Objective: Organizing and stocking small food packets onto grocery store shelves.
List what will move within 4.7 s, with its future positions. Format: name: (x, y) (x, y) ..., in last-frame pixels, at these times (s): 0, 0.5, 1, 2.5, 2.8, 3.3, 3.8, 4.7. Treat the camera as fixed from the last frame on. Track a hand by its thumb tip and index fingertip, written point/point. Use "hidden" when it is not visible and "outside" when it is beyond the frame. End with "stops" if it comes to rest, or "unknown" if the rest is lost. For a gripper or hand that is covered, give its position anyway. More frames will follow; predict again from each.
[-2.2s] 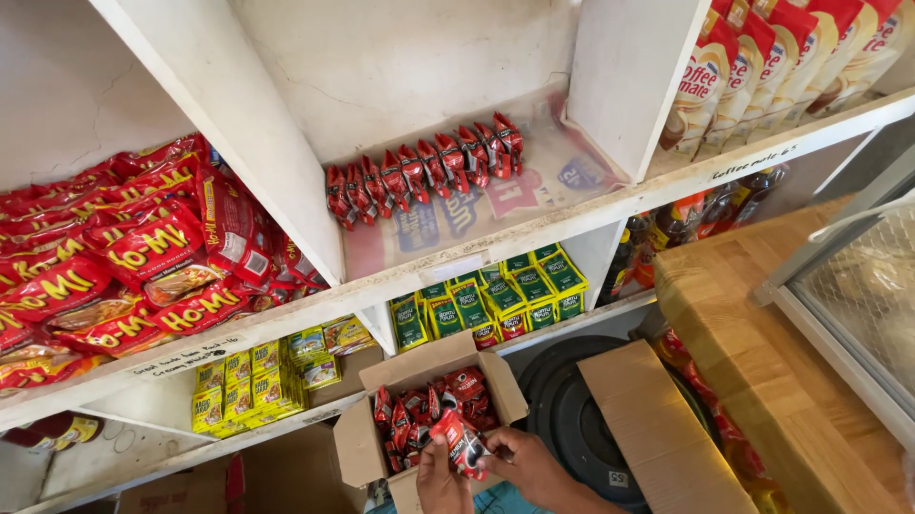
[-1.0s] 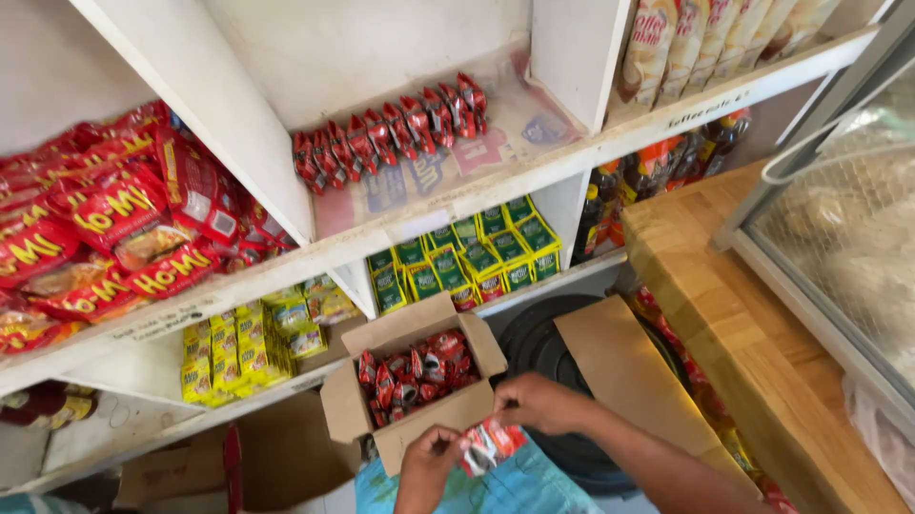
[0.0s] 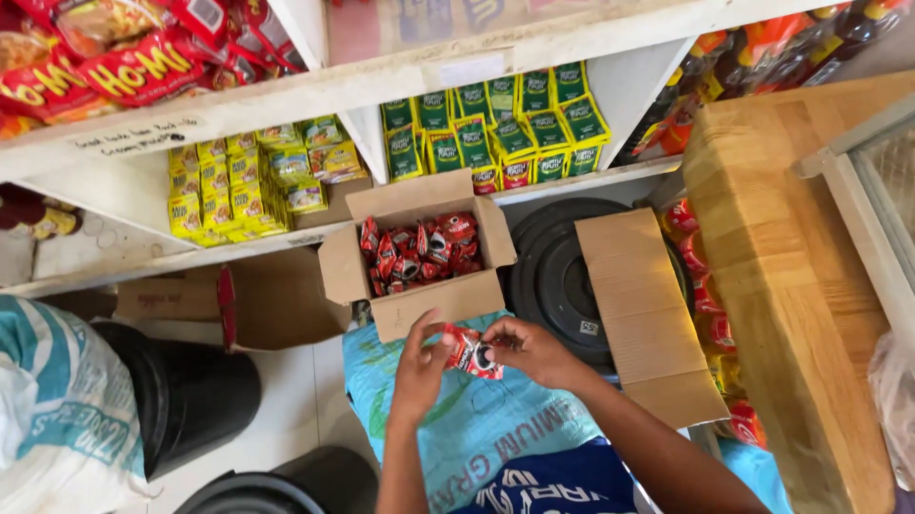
red coffee sachet: (470, 351) (471, 345) (460, 315) outside outside outside stops
left hand: (449, 335)/(437, 313) (448, 333)/(446, 334) (436, 319)/(443, 328) outside outside outside outside outside
right hand: (488, 357)/(484, 340) (491, 336)/(493, 332) (483, 321)/(487, 316) outside outside outside outside outside

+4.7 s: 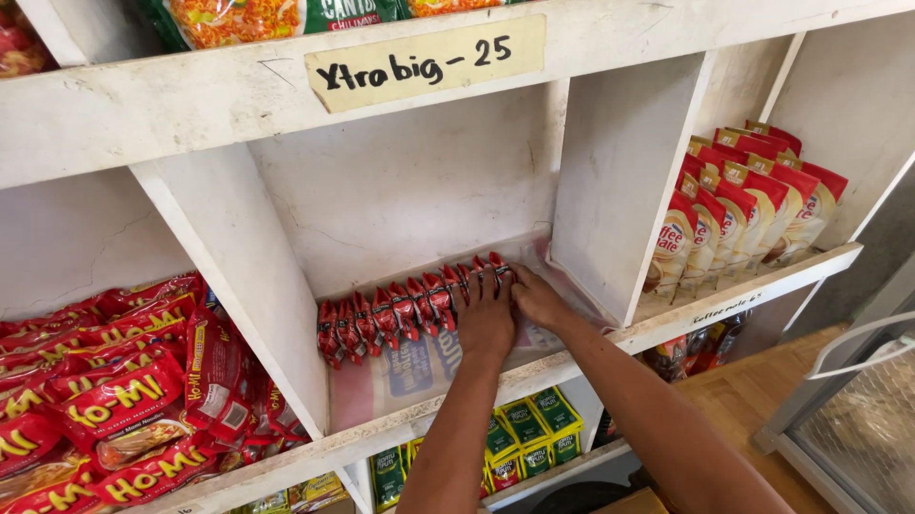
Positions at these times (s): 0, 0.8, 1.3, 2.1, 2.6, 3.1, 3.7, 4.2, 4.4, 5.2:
red coffee sachet: (502, 271) (504, 276) (508, 275) (521, 271) hidden hidden hidden hidden hidden hidden
left hand: (499, 303)/(508, 274) (499, 311)/(505, 275) (514, 316)/(506, 269) outside outside outside outside outside outside outside
right hand: (511, 288)/(503, 263) (519, 257)/(511, 266) (525, 249)/(516, 259) (551, 335)/(547, 309) outside outside outside outside outside outside

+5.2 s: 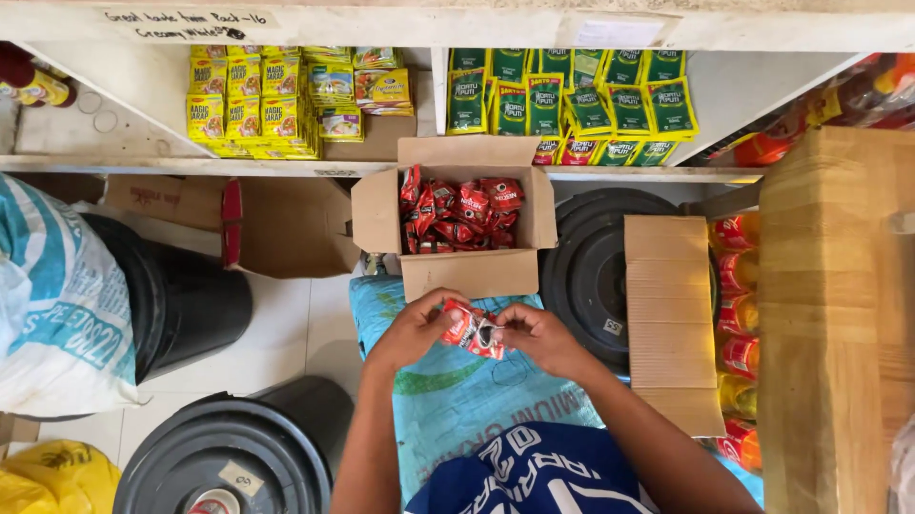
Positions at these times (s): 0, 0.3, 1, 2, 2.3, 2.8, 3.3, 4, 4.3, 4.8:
red coffee sachet: (473, 330) (495, 340) (483, 297) (491, 350) (495, 354) (488, 315) (483, 282) (490, 332) (488, 335) (492, 278)
left hand: (458, 314)/(463, 302) (472, 337)/(473, 328) (424, 295)/(422, 284) (468, 352)/(462, 354) (467, 359)/(461, 363) (457, 319)/(454, 328) (476, 323)/(470, 306) (462, 326)/(459, 331) (456, 324)/(454, 326) (487, 297)/(475, 297)
right hand: (499, 337)/(498, 326) (515, 340)/(512, 332) (515, 313)/(511, 309) (517, 334)/(522, 332) (522, 334)/(533, 333) (513, 288)/(513, 283) (504, 310)/(506, 294) (518, 324)/(522, 327) (515, 326)/(518, 327) (506, 310)/(508, 301)

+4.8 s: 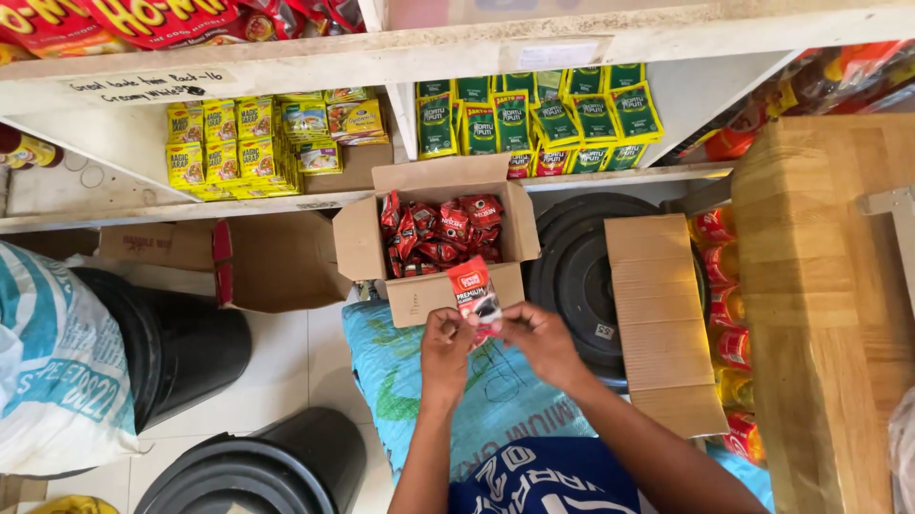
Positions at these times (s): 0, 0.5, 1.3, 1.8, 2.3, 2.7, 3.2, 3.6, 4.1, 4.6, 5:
red coffee sachet: (476, 297) (481, 344) (483, 265) (516, 244) (599, 152) outside outside outside outside outside outside
left hand: (473, 316)/(461, 317) (458, 344)/(455, 342) (463, 308)/(465, 302) (524, 288)/(518, 260) (596, 208)/(605, 159) (740, 22)/outside outside outside outside outside outside
right hand: (493, 327)/(495, 318) (502, 332)/(497, 329) (494, 320)/(499, 267) (529, 279)/(538, 245) (603, 196)/(624, 141) (752, 15)/outside outside outside outside outside outside

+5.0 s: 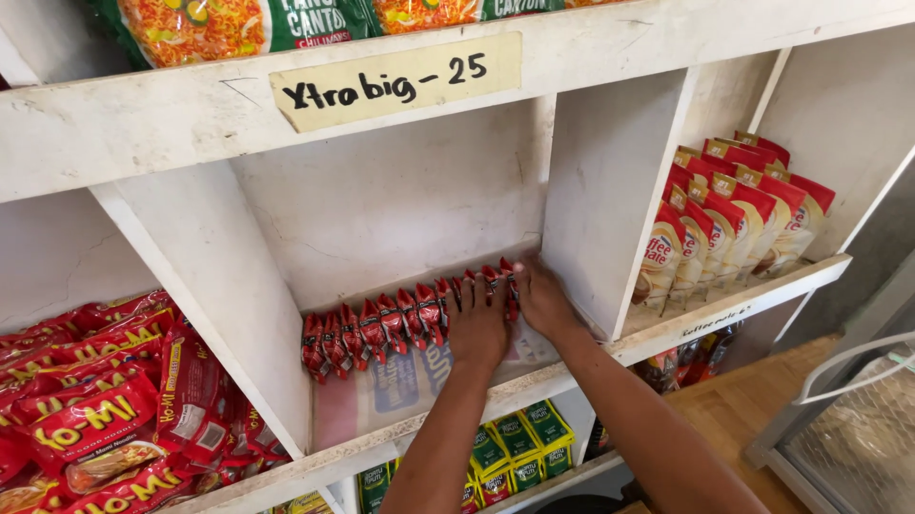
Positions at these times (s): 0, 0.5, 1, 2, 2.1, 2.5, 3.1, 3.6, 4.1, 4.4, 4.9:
left hand: (505, 317)/(501, 276) (501, 497)/(499, 476) outside outside outside outside outside outside outside outside outside
right hand: (520, 263)/(513, 256) (545, 261)/(538, 255) outside outside outside outside outside outside outside outside outside

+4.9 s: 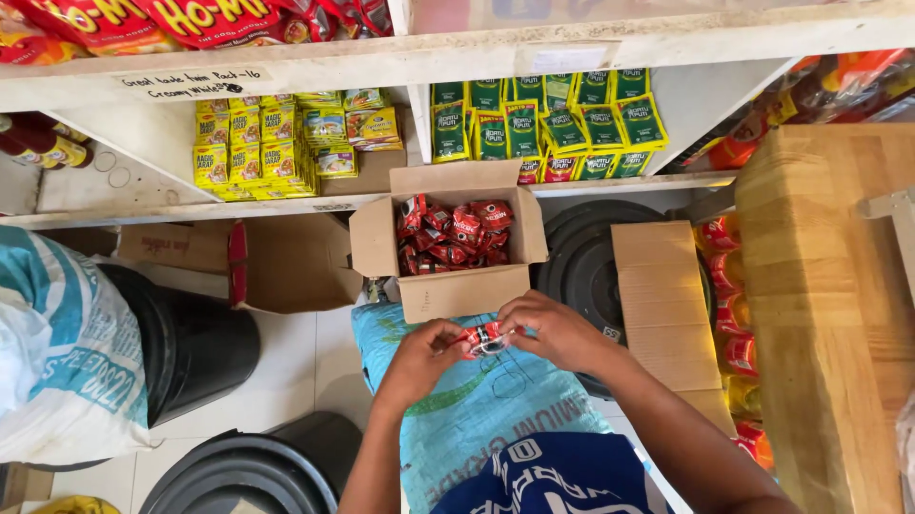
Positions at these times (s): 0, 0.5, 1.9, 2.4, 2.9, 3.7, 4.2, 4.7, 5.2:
red coffee sachet: (483, 340) (487, 360) (477, 300) (493, 343) (481, 307) (484, 273) (575, 214) outside outside
left hand: (469, 349)/(464, 335) (465, 358)/(468, 355) (474, 322)/(457, 307) (464, 347)/(461, 345) (453, 322)/(453, 323) (464, 246)/(466, 270) (556, 226)/(550, 208) outside outside
right hand: (505, 345)/(506, 338) (506, 346)/(511, 345) (496, 322)/(497, 317) (521, 330)/(517, 324) (522, 285)/(519, 269) (529, 307)/(534, 303) (589, 240)/(591, 220) outside outside

